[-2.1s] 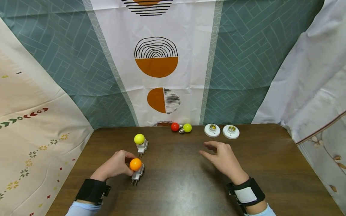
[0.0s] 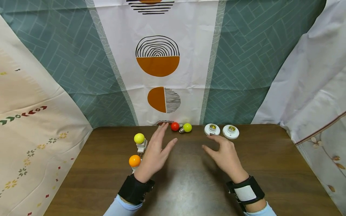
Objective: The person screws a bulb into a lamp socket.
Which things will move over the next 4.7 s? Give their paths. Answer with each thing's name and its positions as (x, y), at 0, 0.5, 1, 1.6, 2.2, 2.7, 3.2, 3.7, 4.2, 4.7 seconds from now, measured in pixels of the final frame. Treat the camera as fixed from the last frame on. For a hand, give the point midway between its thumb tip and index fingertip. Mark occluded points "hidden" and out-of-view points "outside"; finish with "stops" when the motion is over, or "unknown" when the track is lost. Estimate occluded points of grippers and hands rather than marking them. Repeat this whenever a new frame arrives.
round white lamp socket: (231, 131) (231, 131) (231, 131) (230, 130) (229, 130) (230, 132) (219, 134) (206, 142) (201, 146) (201, 146)
left hand: (170, 132) (177, 142) (179, 144) (184, 148) (184, 150) (181, 143) (175, 129) stops
right hand: (204, 142) (209, 138) (227, 130) (229, 130) (228, 131) (229, 132) (218, 135) (204, 143) (198, 147) (198, 148)

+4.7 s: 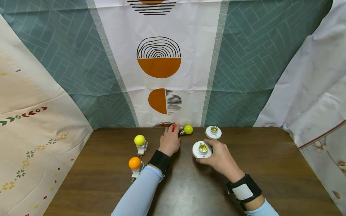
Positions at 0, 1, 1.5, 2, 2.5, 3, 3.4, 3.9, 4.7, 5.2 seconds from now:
red light bulb: (175, 128) (174, 139) (179, 138) (189, 141) (194, 145) stops
left hand: (178, 131) (173, 143) (179, 137) (189, 139) (196, 144) (197, 146) stops
right hand: (199, 151) (200, 149) (198, 151) (198, 151) (195, 152) (193, 152) (192, 154) stops

